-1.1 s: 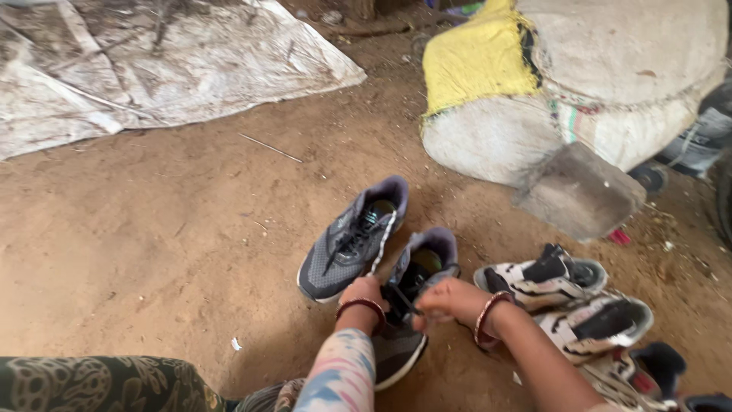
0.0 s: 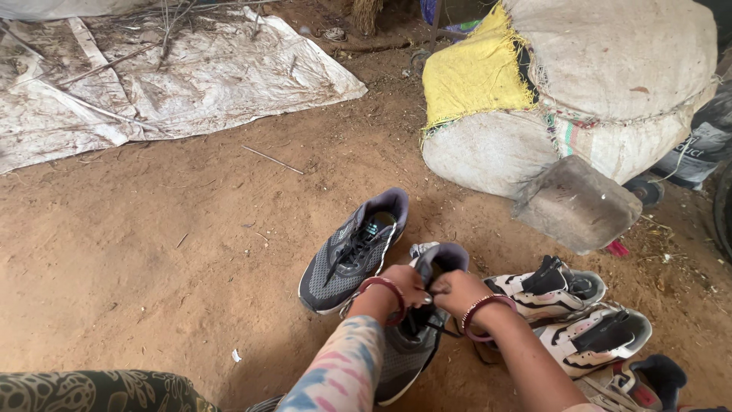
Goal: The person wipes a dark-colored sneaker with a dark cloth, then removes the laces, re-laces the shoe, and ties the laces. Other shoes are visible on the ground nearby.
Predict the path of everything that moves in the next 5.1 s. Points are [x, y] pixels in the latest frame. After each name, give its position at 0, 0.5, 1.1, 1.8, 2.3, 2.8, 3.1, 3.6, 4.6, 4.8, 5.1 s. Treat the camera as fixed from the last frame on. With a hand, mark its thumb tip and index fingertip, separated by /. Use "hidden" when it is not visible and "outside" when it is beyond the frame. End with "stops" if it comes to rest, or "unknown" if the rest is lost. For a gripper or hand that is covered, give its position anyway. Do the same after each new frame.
dark grey mesh sneaker: [416, 323] [424, 324] [429, 329] [410, 320] [432, 324] [435, 327] [431, 321] [415, 320] [416, 318] [418, 323] [426, 327]
black shoelace: [435, 325] [428, 322] [445, 327] [455, 310] [456, 323] [464, 333] [460, 327] [494, 251] [420, 320] [423, 324] [427, 336]
left hand: [419, 303]/[414, 296] [432, 300]/[420, 285] [431, 324]/[440, 291] [408, 290]/[397, 286] [442, 291]/[438, 282] [441, 297]/[442, 290] [427, 316]/[423, 294] [381, 319]/[376, 313] [399, 318]/[390, 304] [401, 319]/[391, 307] [405, 313]/[396, 305]
right hand: [438, 298]/[436, 293] [442, 282]/[440, 283] [440, 302]/[447, 305] [454, 271]/[452, 278] [455, 270]/[446, 240] [459, 292]/[457, 295] [457, 294]/[457, 302] [558, 170]/[554, 168] [438, 306]/[421, 277] [451, 321]/[436, 309] [451, 336]/[447, 319]

